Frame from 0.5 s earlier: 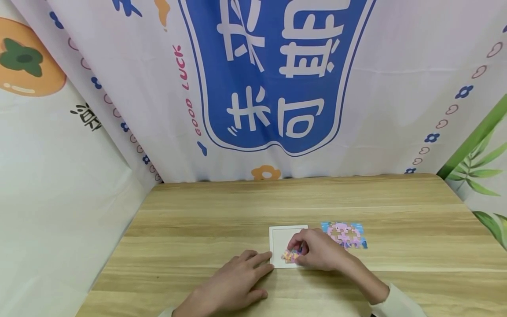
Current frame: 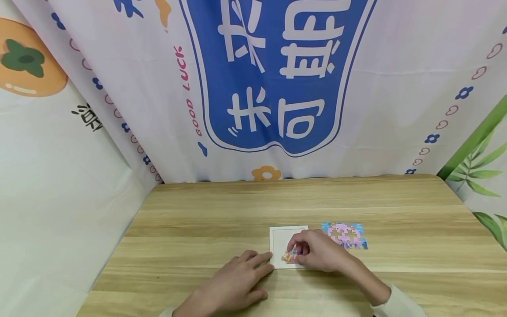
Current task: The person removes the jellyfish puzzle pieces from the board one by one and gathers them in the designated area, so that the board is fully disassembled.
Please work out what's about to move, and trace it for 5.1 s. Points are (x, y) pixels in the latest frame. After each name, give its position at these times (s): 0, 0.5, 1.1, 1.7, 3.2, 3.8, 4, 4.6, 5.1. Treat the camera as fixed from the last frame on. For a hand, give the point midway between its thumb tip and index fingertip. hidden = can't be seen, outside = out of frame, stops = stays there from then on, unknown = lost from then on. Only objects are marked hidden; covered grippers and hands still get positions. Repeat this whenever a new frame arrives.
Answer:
orange and pink puzzle piece: (291, 257) (292, 256) (317, 255) (337, 257) (345, 257) (345, 257) (345, 257) hidden hidden
right hand: (284, 256) (286, 254) (309, 252) (331, 253) (342, 258) (341, 257) (340, 256) (327, 253) (308, 254)

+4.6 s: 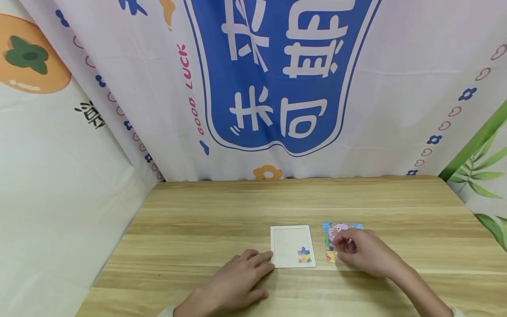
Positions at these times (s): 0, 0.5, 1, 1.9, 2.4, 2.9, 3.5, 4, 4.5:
blue and yellow corner puzzle piece: (304, 256) (304, 256) (304, 256) (304, 255) (306, 254) (315, 257) (338, 259) (357, 260) (368, 261)
left hand: (265, 280) (265, 280) (279, 278) (287, 282) stops
right hand: (328, 252) (309, 254) (299, 255) (296, 255) (299, 250) (308, 250) (329, 251) (348, 251) (358, 253)

